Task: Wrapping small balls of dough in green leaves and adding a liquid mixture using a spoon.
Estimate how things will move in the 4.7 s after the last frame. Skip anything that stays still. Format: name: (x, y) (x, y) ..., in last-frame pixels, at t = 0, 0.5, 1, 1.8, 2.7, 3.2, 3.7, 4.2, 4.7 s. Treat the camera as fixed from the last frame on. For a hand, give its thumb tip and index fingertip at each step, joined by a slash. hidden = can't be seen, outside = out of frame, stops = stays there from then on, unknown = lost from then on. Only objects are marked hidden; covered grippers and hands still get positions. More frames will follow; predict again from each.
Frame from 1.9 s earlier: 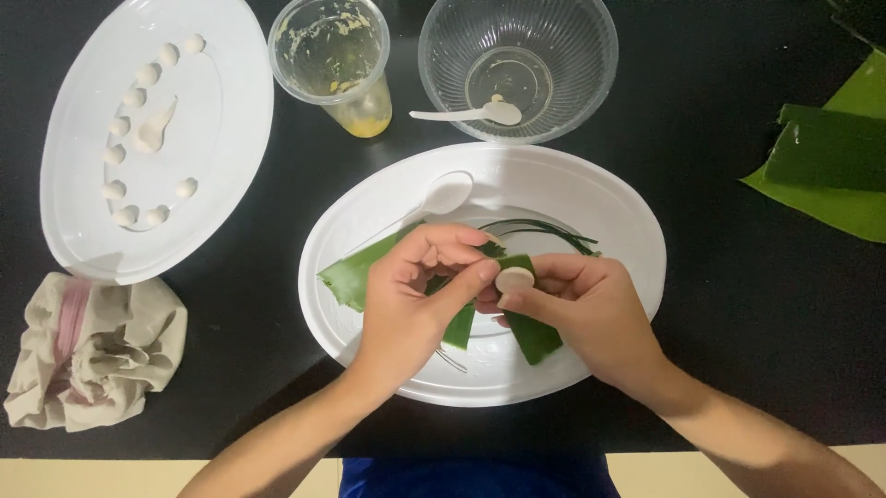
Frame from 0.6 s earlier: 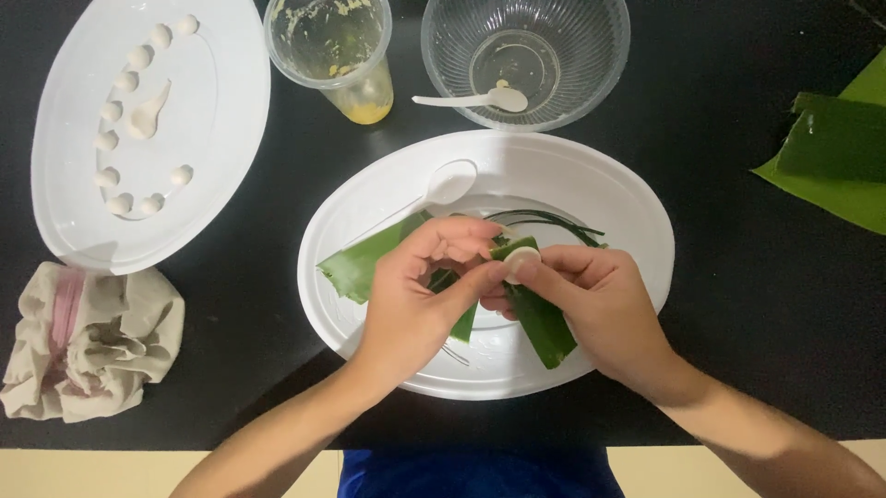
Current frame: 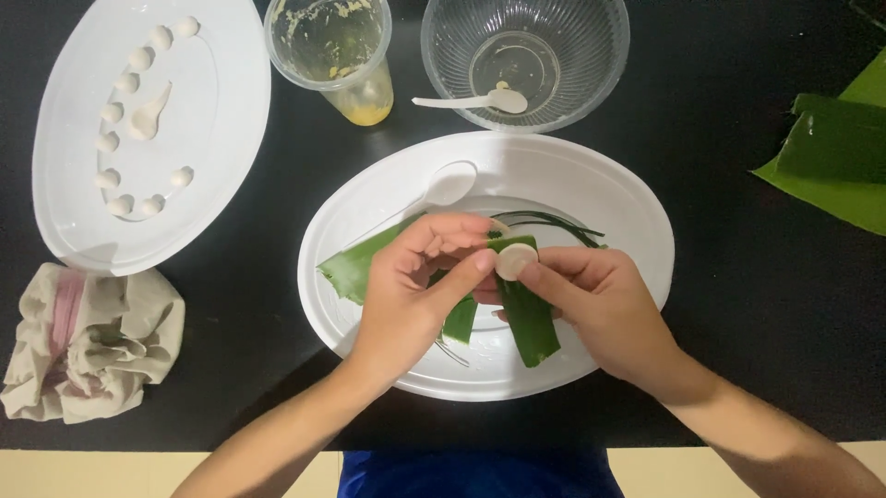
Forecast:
left hand: (499, 259)/(495, 228) (513, 274)/(491, 220) (515, 279)/(500, 226) (497, 259)/(496, 231) (494, 259)/(494, 227) (492, 256)/(488, 226) (493, 251)/(495, 220) (511, 273)/(498, 227) (489, 256)/(494, 236)
right hand: (521, 263)/(502, 263) (515, 260)/(489, 262) (526, 258)/(503, 271) (524, 271)/(507, 280) (525, 249)/(510, 305) (533, 251)/(488, 271) (527, 255)/(486, 270) (533, 264)/(497, 273) (534, 269)/(499, 287)

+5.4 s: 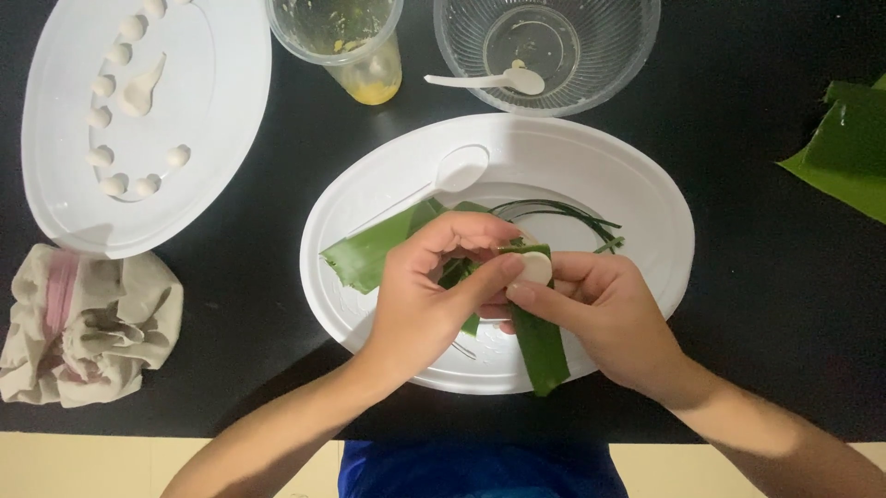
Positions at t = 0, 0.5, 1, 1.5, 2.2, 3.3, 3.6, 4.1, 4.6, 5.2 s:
green leaf strip wrapper: (537, 325) (537, 315) (536, 317) (544, 317) (548, 316) (552, 277) (551, 279) (550, 280) stops
flattened white dough piece: (532, 270) (527, 261) (528, 268) (535, 269) (536, 269) (549, 229) (548, 231) (545, 234) stops
long white plastic spoon: (433, 187) (433, 187) (433, 187) (433, 187) (433, 187) (441, 194) (439, 181) (433, 189) (382, 201) (231, 48)
left hand: (514, 261)/(514, 237) (535, 279)/(527, 227) (512, 258)/(521, 227) (514, 261)/(523, 237) (518, 265)/(523, 239) (388, 220)/(399, 207) (400, 209)/(408, 196) (388, 202)/(409, 211) (365, 168)/(389, 175) (157, 4)/(97, 9)
right hand: (519, 293)/(494, 281) (542, 268)/(503, 265) (543, 265)/(499, 267) (539, 268)/(506, 272) (540, 265)/(503, 275) (565, 222)/(511, 226) (563, 227)/(511, 228) (559, 227)/(505, 236) stops

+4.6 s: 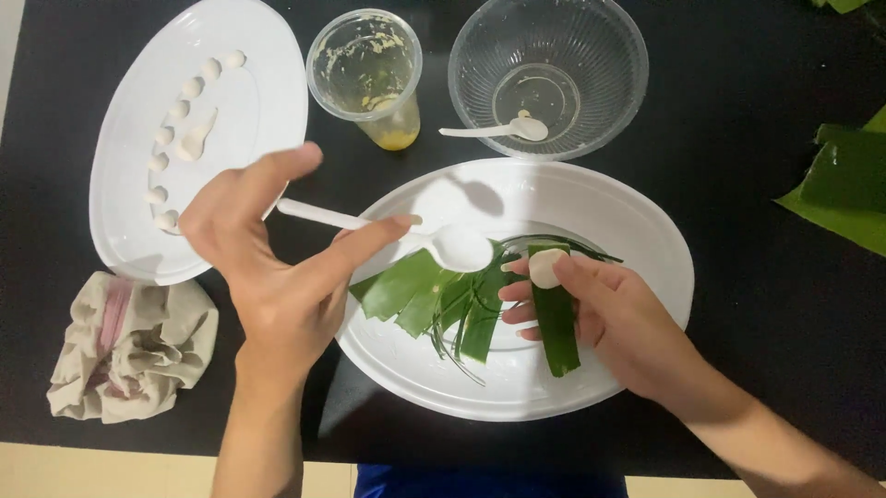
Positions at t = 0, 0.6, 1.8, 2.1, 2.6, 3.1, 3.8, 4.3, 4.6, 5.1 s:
long white plastic spoon: (401, 235) (286, 115) (368, 70) (365, 70) (346, 60) (317, 31) (529, 337) (525, 334) (548, 340) (543, 338)
left hand: (388, 208)/(408, 214) (238, 90)/(196, 95) (353, 38)/(344, 45) (343, 30)/(338, 33) (314, 4)/(294, 17) outside (530, 431)/(497, 448) (502, 410)/(482, 444) (513, 419)/(511, 446) (516, 411)/(504, 440)
right hand: (560, 261)/(513, 269) (564, 256)/(510, 266) (548, 278)/(512, 278) (549, 278)/(510, 278) (587, 236)/(514, 260) (556, 277)/(514, 257) (579, 255)/(523, 263) stops

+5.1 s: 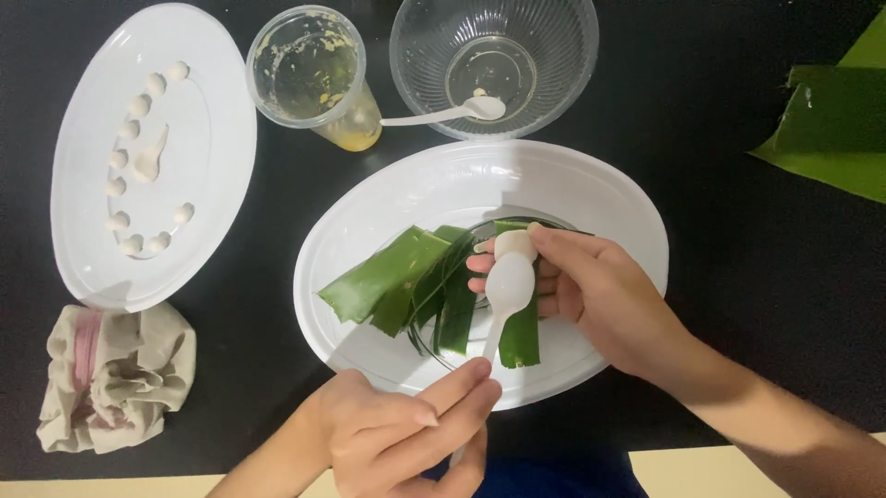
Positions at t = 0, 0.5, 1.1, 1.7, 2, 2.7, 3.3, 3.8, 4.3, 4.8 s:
long white plastic spoon: (496, 329) (462, 306) (292, 71) (295, 68) (287, 63) (450, 326) (477, 332) (448, 309) (468, 330) (467, 325)
left hand: (469, 409)/(464, 439) (426, 374)/(419, 373) (270, 37)/(252, 36) (269, 32)/(239, 16) (256, 17)/(226, 7) (404, 422)/(411, 431) (449, 421)/(436, 428) (392, 410)/(385, 402) (429, 400)/(441, 412) (436, 401)/(436, 410)
right hand: (536, 232)/(480, 247) (533, 232)/(483, 255) (529, 235)/(482, 247) (528, 237)/(481, 245) (527, 237)/(481, 247) (532, 237)/(486, 265) (534, 234)/(477, 261) (536, 235)/(483, 261) (533, 235)/(482, 263) (535, 238)/(490, 258)

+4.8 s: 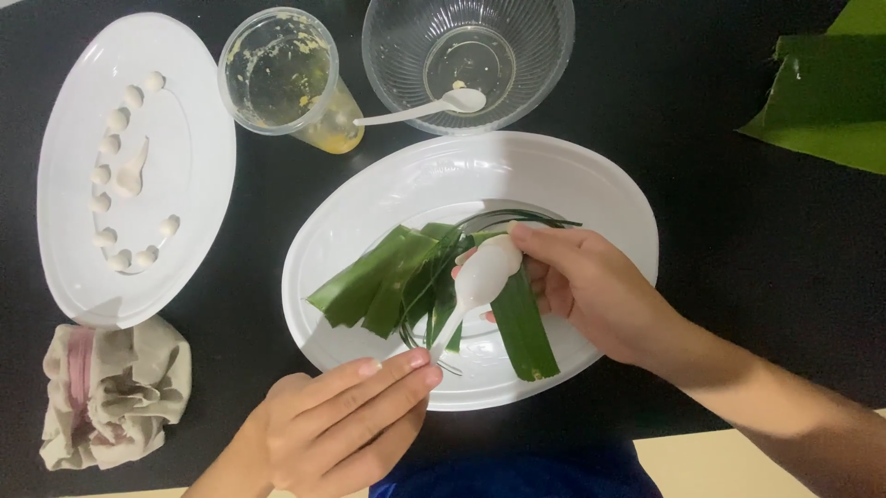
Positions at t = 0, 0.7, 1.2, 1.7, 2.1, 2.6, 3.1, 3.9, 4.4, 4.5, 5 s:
green leaf strip wrapper: (518, 310) (516, 307) (505, 306) (522, 305) (520, 303) (503, 299) (488, 290) (445, 307) (462, 311) (464, 312) (471, 298)
flattened white dough piece: (501, 250) (500, 250) (497, 255) (500, 250) (500, 252) (492, 250) (480, 247) (431, 268) hidden hidden hidden
long white plastic spoon: (453, 321) (439, 327) (400, 286) (455, 318) (425, 325) (352, 279) (276, 110) (269, 123) stops
left hand: (421, 399)/(421, 408) (402, 419)/(407, 409) (346, 316)/(326, 323) (421, 422)/(434, 402) (403, 422)/(397, 406) (281, 308)/(251, 314) (166, 111)/(121, 95) (406, 254)/(412, 236) (412, 281)/(420, 261) (418, 283)/(424, 265) (443, 302)/(446, 283)
right hand: (516, 229)/(473, 251) (514, 226)/(467, 258) (514, 227)/(465, 252) (515, 230)/(468, 253) (516, 230)/(473, 249) (511, 226)/(461, 256) (486, 295)/(452, 242) (457, 323)/(427, 290) (471, 300)/(440, 303) (472, 295)/(440, 301) (486, 260)/(453, 287)

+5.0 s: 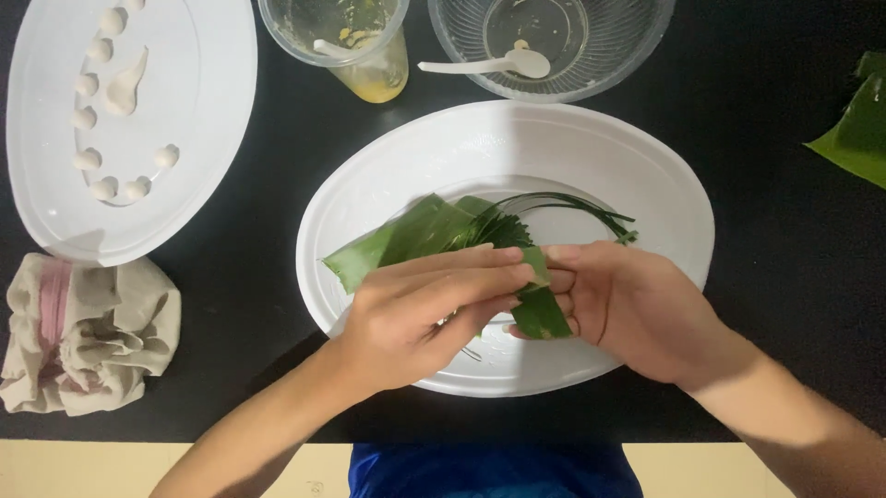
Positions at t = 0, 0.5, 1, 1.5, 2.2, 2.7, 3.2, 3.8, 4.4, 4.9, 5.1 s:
green leaf strip wrapper: (534, 295) (526, 285) (500, 272) (529, 279) (503, 286) (505, 292) (514, 310) (504, 297) (385, 211) (393, 225) (396, 227)
thin dark green leaf strands: (561, 198) (561, 198) (561, 198) (561, 198) (561, 198) (561, 198) (561, 198) (561, 198) (521, 197) (499, 204) (514, 209)
left hand: (506, 296)/(517, 276) (504, 287)/(510, 258) (486, 261)/(495, 239) (501, 299)/(523, 285) (503, 290)/(508, 270) (504, 300)/(502, 272) (497, 307)/(506, 303) (494, 304)/(504, 286) (377, 219)/(350, 186) (382, 228)/(360, 193) (386, 230)/(364, 195)
right hand: (551, 254)/(507, 278) (537, 278)/(492, 255) (520, 289)/(484, 263) (529, 305)/(485, 266) (507, 312)/(485, 248) (539, 297)/(547, 251) (525, 314)/(534, 254) (514, 316)/(516, 250) (557, 237)/(548, 210) (517, 217)/(501, 206) (523, 228)/(506, 214)

